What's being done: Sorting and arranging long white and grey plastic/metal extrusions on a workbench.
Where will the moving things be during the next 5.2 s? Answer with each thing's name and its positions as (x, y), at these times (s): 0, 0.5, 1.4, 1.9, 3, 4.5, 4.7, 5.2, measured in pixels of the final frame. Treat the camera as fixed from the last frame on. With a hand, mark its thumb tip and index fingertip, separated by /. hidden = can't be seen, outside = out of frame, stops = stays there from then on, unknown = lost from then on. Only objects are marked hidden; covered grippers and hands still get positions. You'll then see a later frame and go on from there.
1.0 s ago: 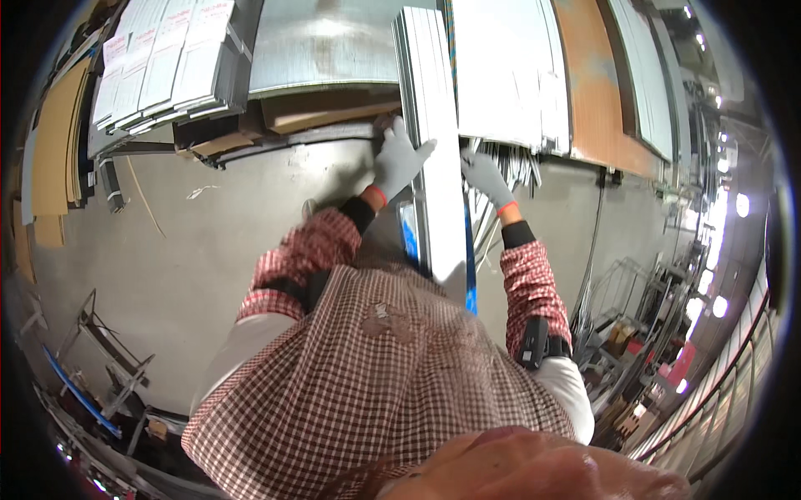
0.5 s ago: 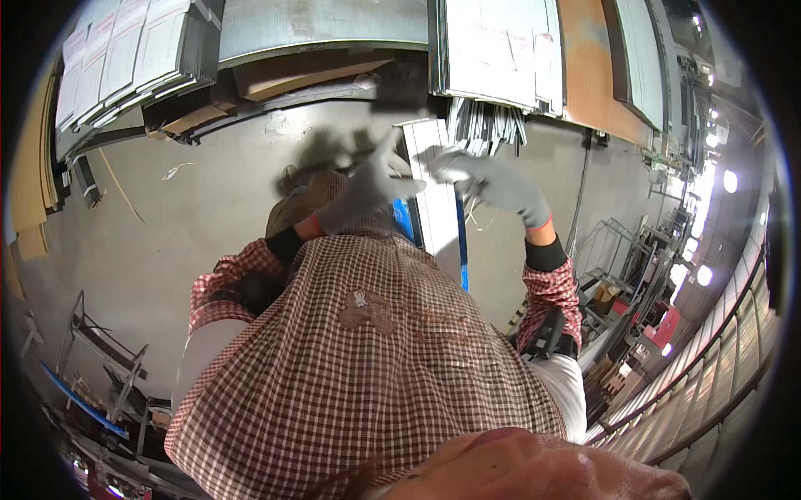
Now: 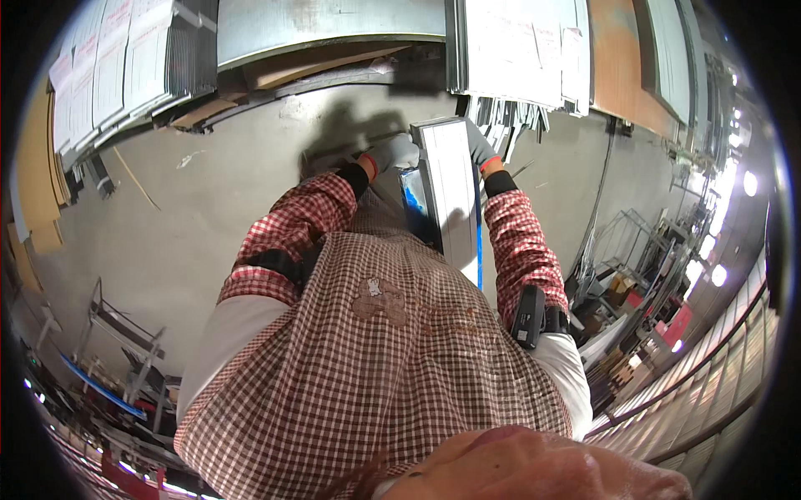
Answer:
bundle of long white extrusions: (451, 200) (451, 200) (441, 223) (415, 68) outside stops
bundle of long white extrusions: (476, 40) (476, 40) (476, 40) (476, 40) outside (440, 39) (440, 39) (457, 15)
small roll of wrapping film: (455, 151) (467, 150) (463, 143) hidden hidden (496, 167) hidden hidden
left hand: (407, 166)/(405, 161) (436, 161)/(444, 147) (419, 164)/(413, 157) (409, 7)/outside (416, 35)/(382, 15) (459, 195)/(454, 164) (462, 174)/(460, 165) (480, 193)/(481, 180)
right hand: (441, 133)/(439, 128) (427, 156)/(446, 127) (459, 141)/(468, 144) (538, 188)/(533, 182) (507, 139)/(512, 127) (491, 169)/(487, 165) (459, 144)/(459, 148) (466, 188)/(482, 159)

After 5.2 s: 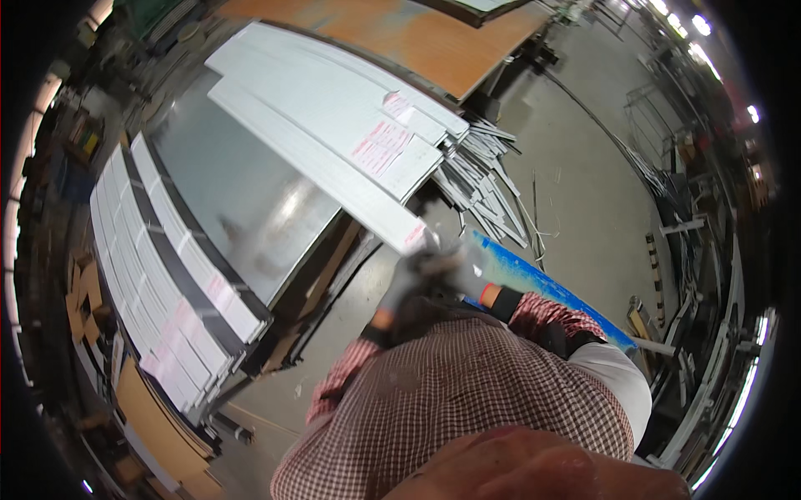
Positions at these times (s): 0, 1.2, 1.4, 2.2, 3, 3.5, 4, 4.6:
bundle of long white extrusions: (319, 169) (347, 213) (347, 213) (347, 213) (366, 210) (373, 228) (368, 219) (368, 219)
small roll of wrapping film: hidden hidden (430, 223) (425, 224) (415, 209) (400, 241) (421, 241) (443, 242)
left hand: (435, 262)/(434, 251) (384, 284)/(377, 254) (367, 270)/(363, 249) (415, 247)/(416, 236) (374, 211)/(366, 209) (392, 260)/(379, 241) (402, 271)/(403, 267) (428, 246)/(426, 237)
right hand: (431, 263)/(430, 234) (390, 285)/(369, 285) (435, 222)/(427, 220) (399, 252)/(403, 226) (414, 212)/(416, 208) (413, 256)/(404, 253) (414, 235)/(411, 231) (417, 245)/(424, 221)

